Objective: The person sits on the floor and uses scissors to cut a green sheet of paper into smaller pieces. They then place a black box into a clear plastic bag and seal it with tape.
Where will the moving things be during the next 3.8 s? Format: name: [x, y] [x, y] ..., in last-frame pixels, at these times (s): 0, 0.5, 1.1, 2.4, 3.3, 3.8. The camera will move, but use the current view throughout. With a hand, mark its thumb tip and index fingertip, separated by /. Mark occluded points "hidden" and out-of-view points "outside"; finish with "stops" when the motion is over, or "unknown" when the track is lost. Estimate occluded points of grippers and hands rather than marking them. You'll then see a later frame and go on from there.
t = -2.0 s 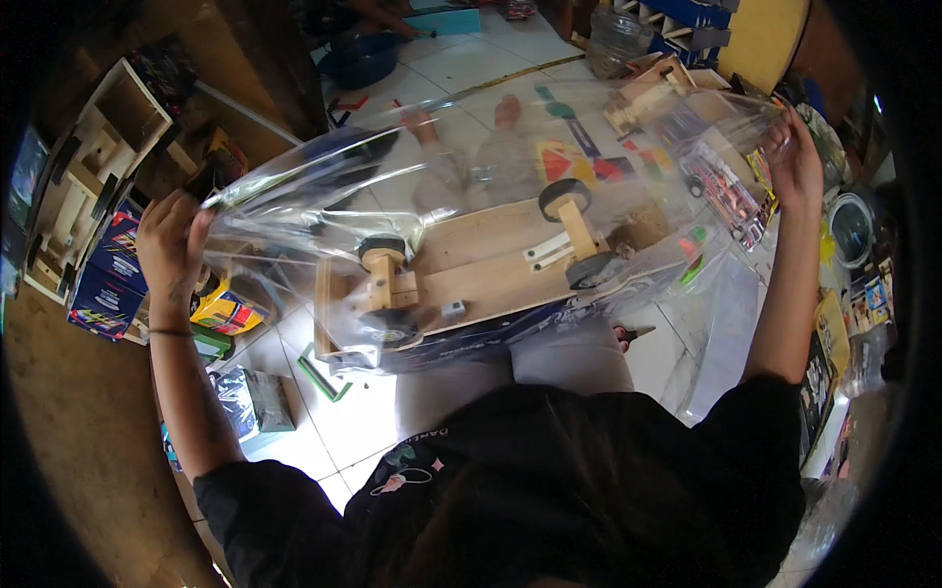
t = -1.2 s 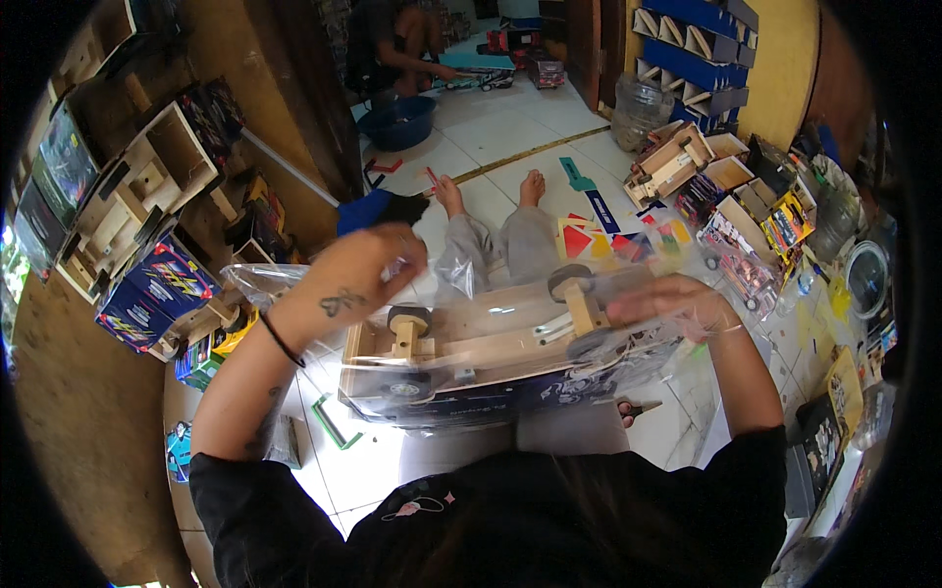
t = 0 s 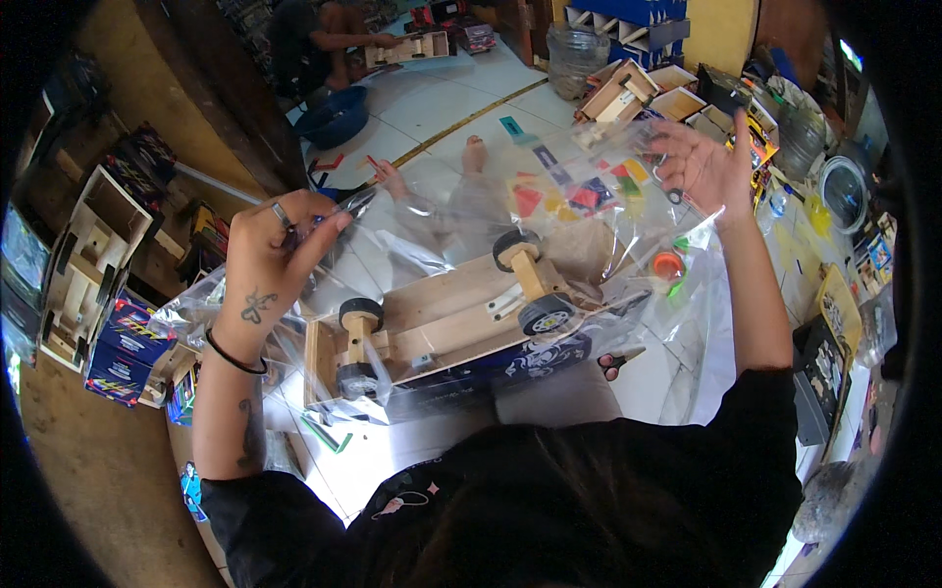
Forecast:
wooden toy truck with dark printed sides: [464, 320] [464, 320] [536, 198] [484, 244] [366, 292] [428, 239]
clear plastic bag: [464, 265] [432, 279] [457, 153] [421, 218] [301, 266] [353, 265]
left hand: [342, 224]/[330, 218] [200, 328]/[195, 306] [274, 340]/[268, 319] [327, 203]/[380, 174] [256, 315]/[282, 282] [278, 302]/[294, 247]
right hand: [727, 114]/[658, 127] [709, 105]/[689, 121] unknown

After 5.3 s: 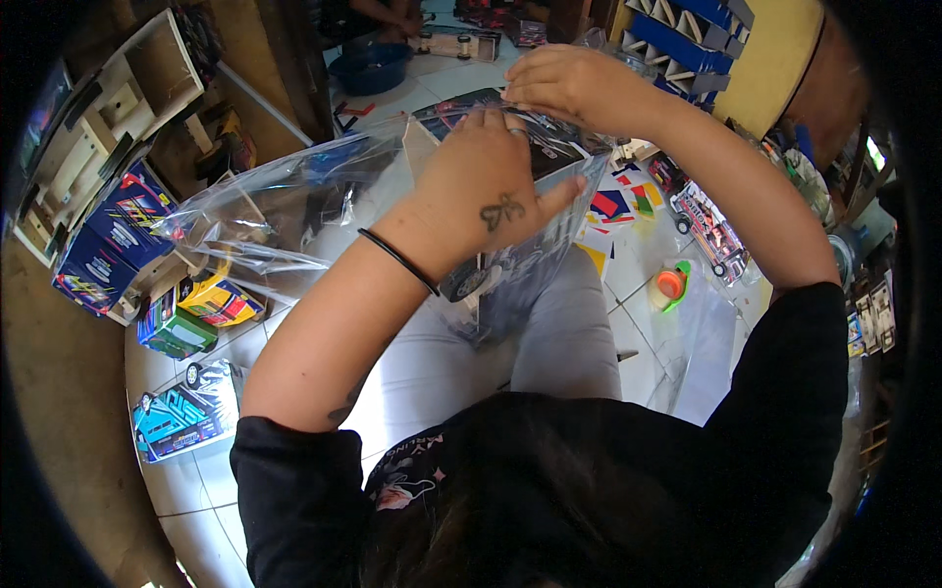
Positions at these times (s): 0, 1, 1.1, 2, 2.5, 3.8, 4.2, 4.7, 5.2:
wooden toy truck with dark printed sides: [508, 206] [508, 227] [512, 206] [520, 162] [515, 196] [503, 177] [503, 177] [503, 177] [509, 208]
clear plastic bag: [346, 198] [307, 193] [452, 195] [353, 198] [332, 190] [359, 190] [359, 190] [359, 190] [326, 209]
green and orange tape dispenser: [670, 285] [670, 285] [670, 285] [751, 234] [772, 237] [803, 302] [666, 342] [645, 363] [645, 363]
left hand: [574, 185]/[501, 128] [510, 165]/[496, 142] [508, 157]/[496, 132] [529, 175]/[516, 133] [514, 173]/[507, 126] [676, 257]/[669, 245] [568, 386]/[588, 352] [526, 291]/[582, 212] [526, 208]/[477, 135]
right hand: [534, 112]/[515, 95] [542, 118]/[511, 98] [601, 111]/[585, 81] [764, 234]/[754, 234] [791, 231]/[785, 217] [811, 350]/[806, 321] [674, 353]/[665, 343] [691, 257]/[723, 234] [479, 107]/[485, 94]

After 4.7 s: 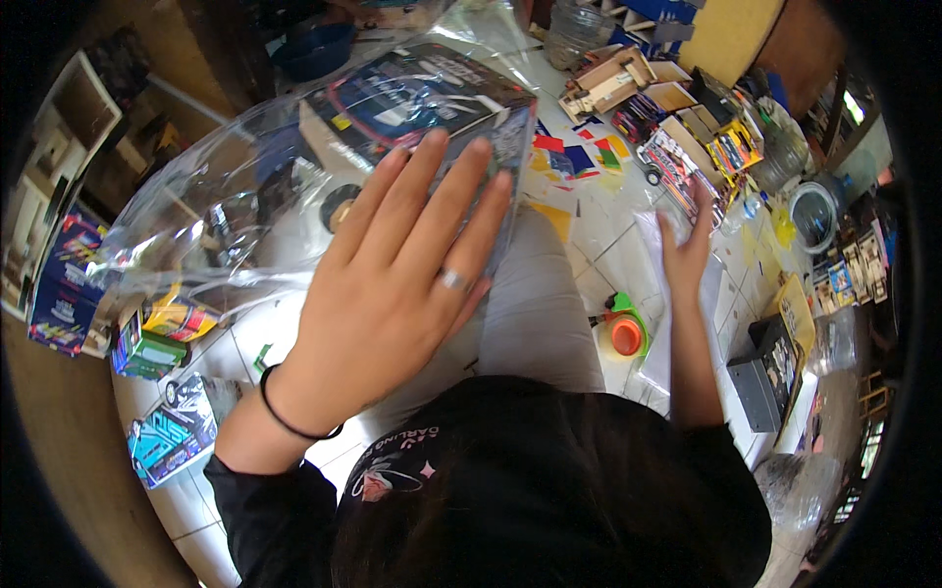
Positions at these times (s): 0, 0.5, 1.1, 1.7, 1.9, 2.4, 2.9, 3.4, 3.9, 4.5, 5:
wooden toy truck with dark printed sides: [419, 132] [440, 186] [469, 201] [432, 189] [437, 182] [433, 177] [431, 180] [403, 150] [403, 150] [436, 167] [430, 183]
clear plastic bag: [280, 198] [251, 216] [233, 223] [378, 181] [363, 173] [366, 179] [248, 209] [271, 197] [271, 197] [260, 201] [240, 212]
green and orange tape dispenser: [623, 331] [623, 331] [623, 331] [623, 331] [623, 331] [680, 290] [677, 217] [612, 272] [617, 309] [632, 330] [634, 335]
left hand: [454, 284]/[503, 185] [443, 187]/[378, 112] [429, 176]/[376, 136] [367, 170]/[378, 126] [359, 165]/[375, 125] [361, 170]/[379, 122] [377, 168]/[378, 109] [551, 229]/[547, 214] [591, 238]/[572, 224] [469, 199]/[446, 115] [446, 180]/[383, 111]
right hand: [662, 217]/[697, 190] [379, 80]/[387, 64] [436, 107]/[401, 94] [638, 156]/[638, 126] [642, 335]/[659, 305] [686, 306]/[684, 292] [711, 228]/[685, 202] [654, 264]/[616, 237] [651, 291]/[615, 279] [649, 291]/[671, 280] [405, 93]/[376, 78]

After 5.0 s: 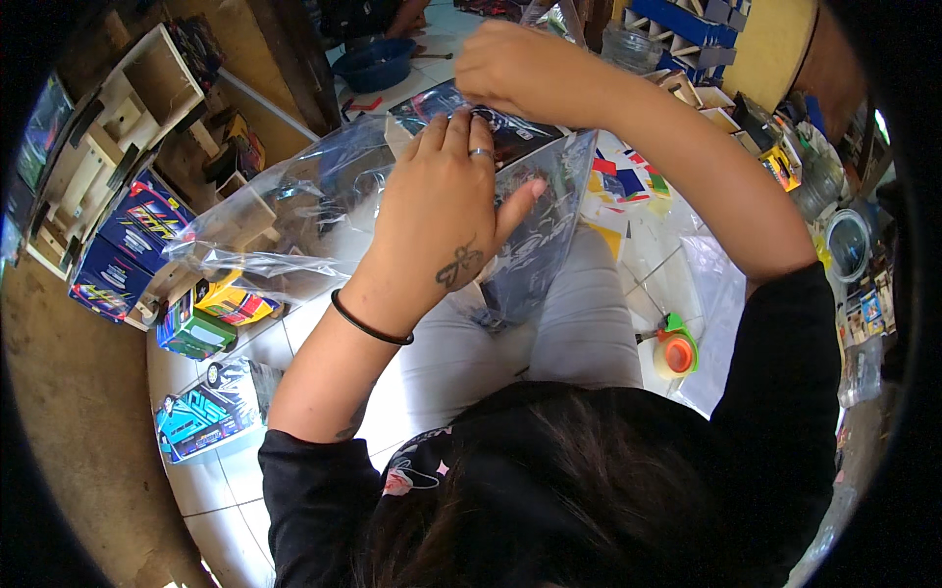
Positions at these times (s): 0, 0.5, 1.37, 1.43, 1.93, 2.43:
wooden toy truck with dark printed sides: [508, 191] [529, 218] [505, 197] [509, 196] [510, 183] [507, 177]
clear plastic bag: [331, 198] [319, 216] [445, 189] [449, 187] [338, 199] [339, 212]
green and orange tape dispenser: [674, 350] [674, 350] [674, 350] [674, 350] [693, 342] [479, 71]
left hand: [533, 186]/[480, 121] [514, 158]/[503, 107] [480, 166]/[477, 133] [479, 163]/[475, 128] [476, 168]/[482, 128] [506, 170]/[482, 130]
right hand: [493, 108]/[468, 92] [517, 115]/[493, 105] [638, 163]/[644, 116] [689, 213]/[704, 170] [703, 350]/[710, 353] [665, 23]/outside

